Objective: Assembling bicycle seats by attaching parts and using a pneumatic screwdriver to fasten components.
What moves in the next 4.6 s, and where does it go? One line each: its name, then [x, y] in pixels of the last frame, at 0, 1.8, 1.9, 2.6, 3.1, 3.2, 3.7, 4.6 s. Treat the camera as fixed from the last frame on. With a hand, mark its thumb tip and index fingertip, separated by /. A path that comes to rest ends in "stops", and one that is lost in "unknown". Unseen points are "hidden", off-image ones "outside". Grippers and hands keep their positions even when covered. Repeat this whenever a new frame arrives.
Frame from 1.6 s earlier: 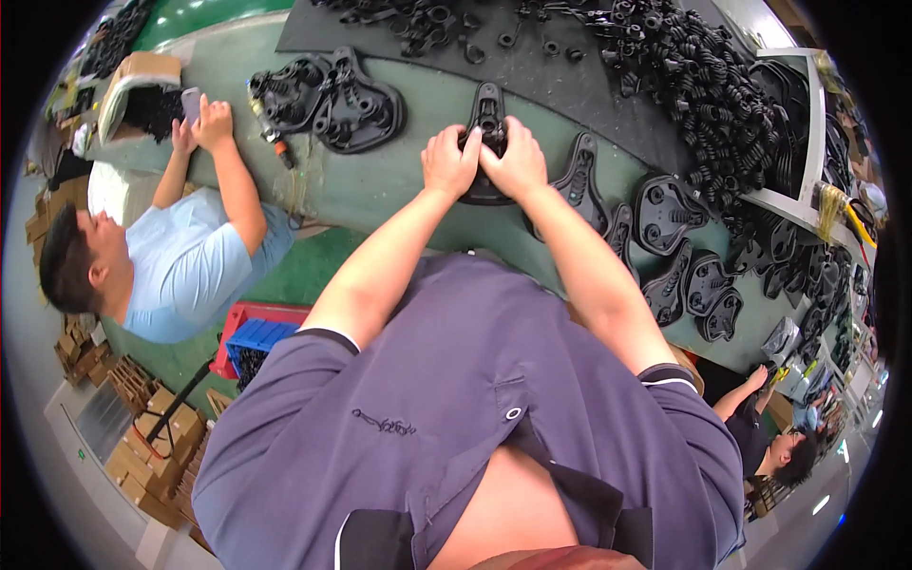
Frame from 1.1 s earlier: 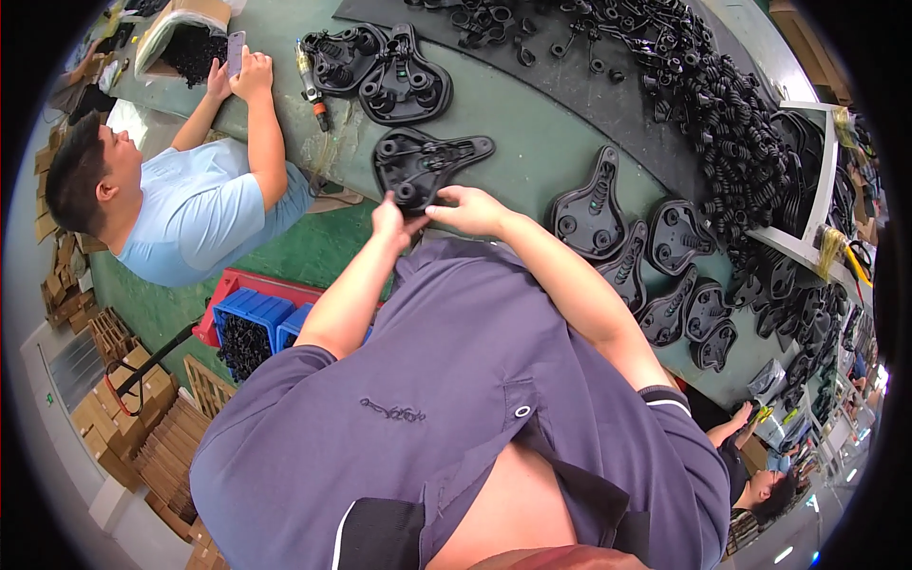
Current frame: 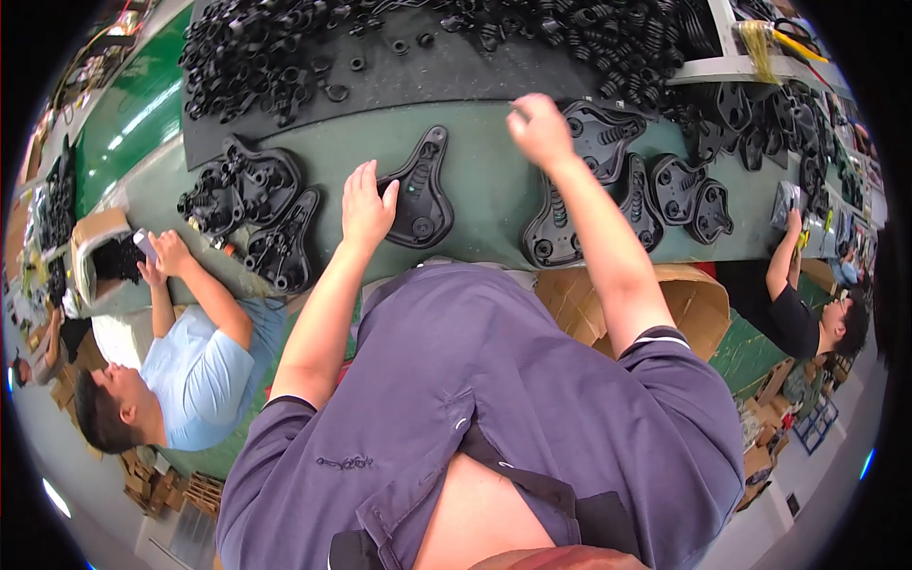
black bicycle saddle: [418, 197] [423, 174] stops
black saddle rail with clamp: [376, 45] [376, 45] [376, 45] [370, 32] [409, 76] [447, 95] [498, 151] [454, 108]
black double-ring bracket: hidden [331, 86] [331, 86] [333, 83] [364, 150] [368, 154] [373, 156] [404, 192]
left hand: [393, 183]/[372, 164] [413, 218]/[398, 195] [413, 220]/[399, 198] [351, 85]/[330, 94] [351, 172]/[336, 159] [347, 159]/[349, 129] [370, 170]/[356, 144] [402, 212]/[406, 185]
right hand: [513, 122]/[518, 108] [451, 212]/[445, 195] [451, 211]/[445, 193] [393, 65]/[399, 37] [440, 108]/[447, 90] [476, 138]/[484, 119] [485, 169]/[518, 138] [452, 91]/[453, 100]

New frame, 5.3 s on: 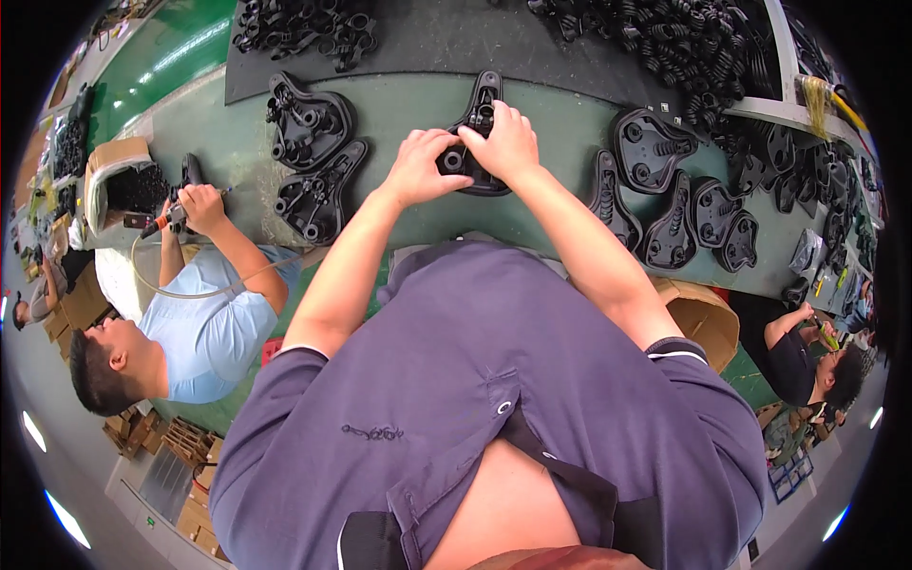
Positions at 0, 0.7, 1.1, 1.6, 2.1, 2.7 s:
black bicycle saddle: [316, 197] [316, 197] [316, 197] [285, 187] [269, 184] [269, 184]
black bicycle saddle: [480, 142] [472, 145] [446, 147] [338, 123] [324, 123] [324, 123]
black bicycle saddle: [611, 207] [611, 207] [611, 207] [611, 207] [611, 207] [607, 237]
black saddle rail with clamp: [482, 125] [471, 136] [444, 140] [331, 118] [317, 118] [317, 118]
black coil spring: [452, 160] [439, 158] [433, 158] [341, 144] hidden hidden
black coil spring: hidden hidden [483, 154] [366, 105] hidden hidden
left hand: [459, 172]/[456, 141] [431, 117]/[430, 122] [318, 238]/[326, 241] [295, 217]/[317, 216] [305, 212]/[325, 210] [553, 203]/[539, 186]
right hand: [463, 134]/[498, 105] [489, 126]/[518, 107] [493, 158]/[497, 132] [388, 105]/[383, 81] [499, 140]/[505, 119] [622, 235]/[642, 231]

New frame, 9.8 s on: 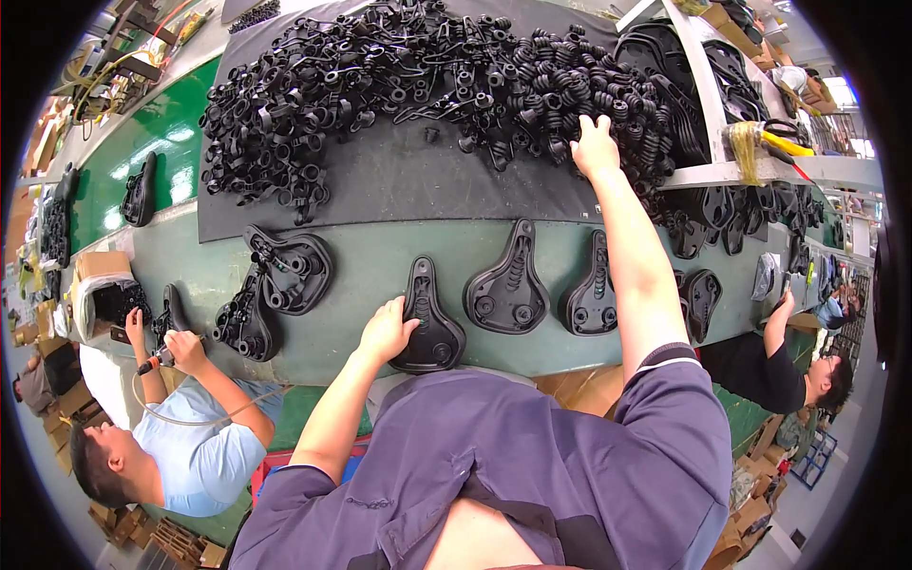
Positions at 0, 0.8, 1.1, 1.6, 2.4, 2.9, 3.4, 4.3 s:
black bicycle saddle: [425, 325] [430, 294] stops
black saddle rail with clamp: hidden hidden hidden hidden hidden [483, 262] [504, 300] [423, 271]
black double-ring bracket: hidden hidden hidden hidden [357, 188] [375, 270] [370, 276] [406, 313]
black coil spring: [587, 131] [417, 276] [432, 287] [402, 319] stops
black coil spring: hidden [557, 163] [457, 295] [445, 316] stops
left hand: [414, 322]/[401, 297] [424, 278]/[418, 260] [437, 294]/[436, 272] [407, 326]/[407, 307] [360, 212]/[351, 200] [368, 298]/[358, 291] [362, 299]/[345, 282] [407, 331]/[409, 305]
right hand: [572, 144]/[583, 119] [562, 176]/[566, 169] [453, 301]/[453, 285] [445, 313]/[447, 295] [459, 155]/[467, 133] [539, 245]/[536, 246] [513, 298]/[527, 263] [423, 258]/[438, 254]

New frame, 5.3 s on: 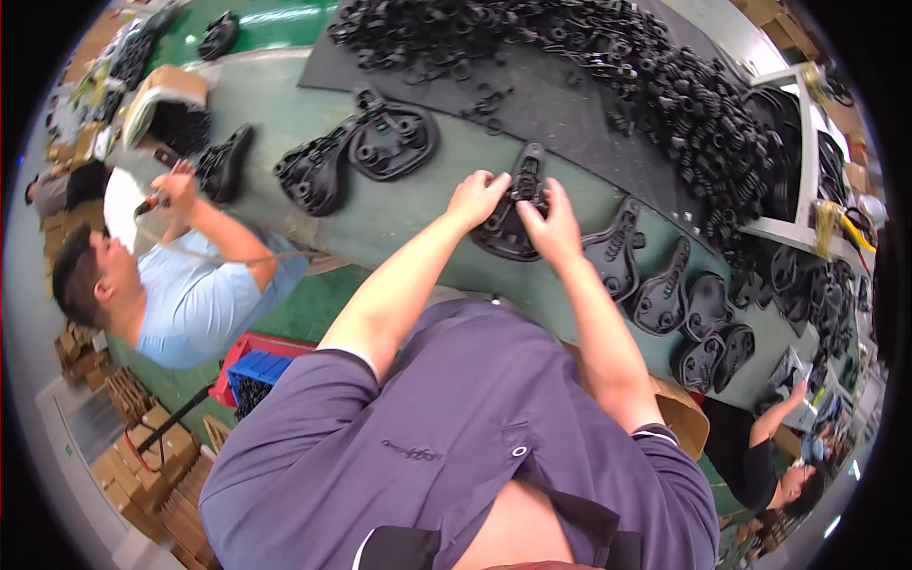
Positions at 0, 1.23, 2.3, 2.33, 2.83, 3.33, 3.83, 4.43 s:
black bicycle saddle: [516, 211] [389, 162] stops
black bicycle saddle: [613, 254] [613, 254] [549, 219] [549, 220] [545, 222] stops
black saddle rail with clamp: [524, 192] [392, 151] stops
black saddle rail with clamp: hidden hidden hidden hidden hidden hidden [632, 121] [620, 173]
black double-ring bracket: hidden hidden hidden hidden hidden [477, 113] [500, 147] [482, 167]
black coil spring: hidden [626, 229] [560, 248] stops
left hand: [506, 193]/[488, 188] [475, 177]/[477, 163] [521, 240]/[531, 219] [514, 246]/[527, 226] [515, 251]/[521, 229] [470, 123]/[461, 95] [490, 154]/[482, 140] [477, 171]/[466, 173]
right hand: [525, 208]/[548, 185] [616, 234]/[627, 221] [551, 243]/[554, 232] [550, 248]/[552, 239] [582, 240]/[587, 231] [706, 248]/[713, 249] [623, 126]/[642, 115] [626, 190]/[644, 205]

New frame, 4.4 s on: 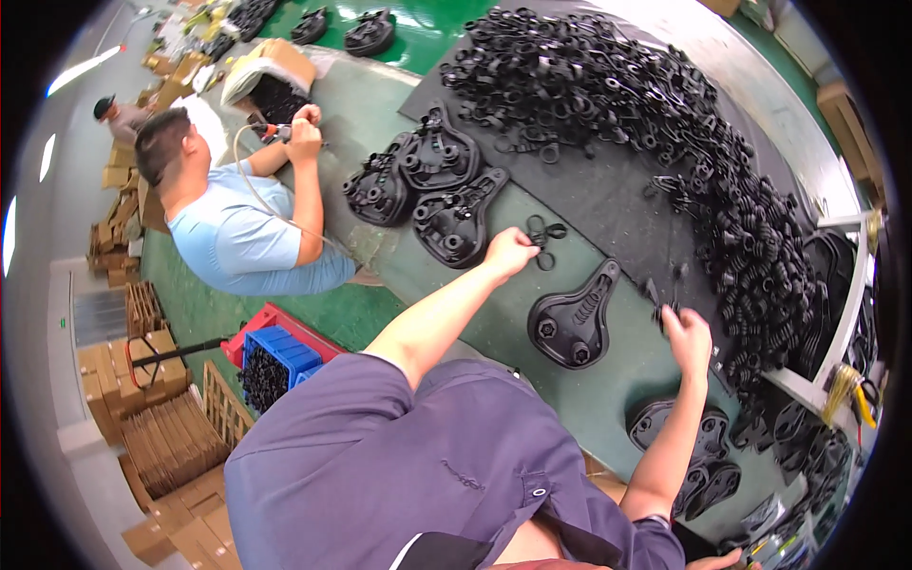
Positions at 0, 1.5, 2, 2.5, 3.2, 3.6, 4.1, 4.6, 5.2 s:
black bicycle saddle: [573, 321] [573, 321] [576, 324] [578, 322] [581, 317] [586, 309] [558, 311] [441, 249] [451, 267]
black bicycle saddle: [656, 425] [656, 425] [656, 425] [656, 425] [656, 425] [656, 425] [668, 425] [664, 408] [570, 357]
black bicycle saddle: [708, 435] [708, 435] [708, 435] [708, 435] [708, 435] [708, 435] [708, 435] [708, 435] [646, 398]
black saddle rail with clamp: [665, 295] [628, 369] [627, 363] [628, 340] [586, 308] [595, 298] [564, 304] [442, 237] [454, 259]
black double-ring bracket: [542, 248] [501, 311] [541, 305] [551, 325] hidden hidden hidden hidden hidden
left hand: [536, 251]/[525, 249] [482, 292]/[508, 281] [533, 317]/[539, 292] [538, 342]/[557, 324] [554, 340]/[564, 307] [580, 308]/[574, 289] [530, 304]/[534, 286] [416, 240]/[408, 232] [535, 314]/[539, 290]
right hand: [665, 314]/[678, 332] [599, 401]/[623, 389] [618, 362]/[651, 361] [636, 317]/[620, 325] [570, 305]/[610, 292] [569, 310]/[606, 298] [654, 377]/[673, 374] [665, 416]/[687, 427] [601, 404]/[605, 398]

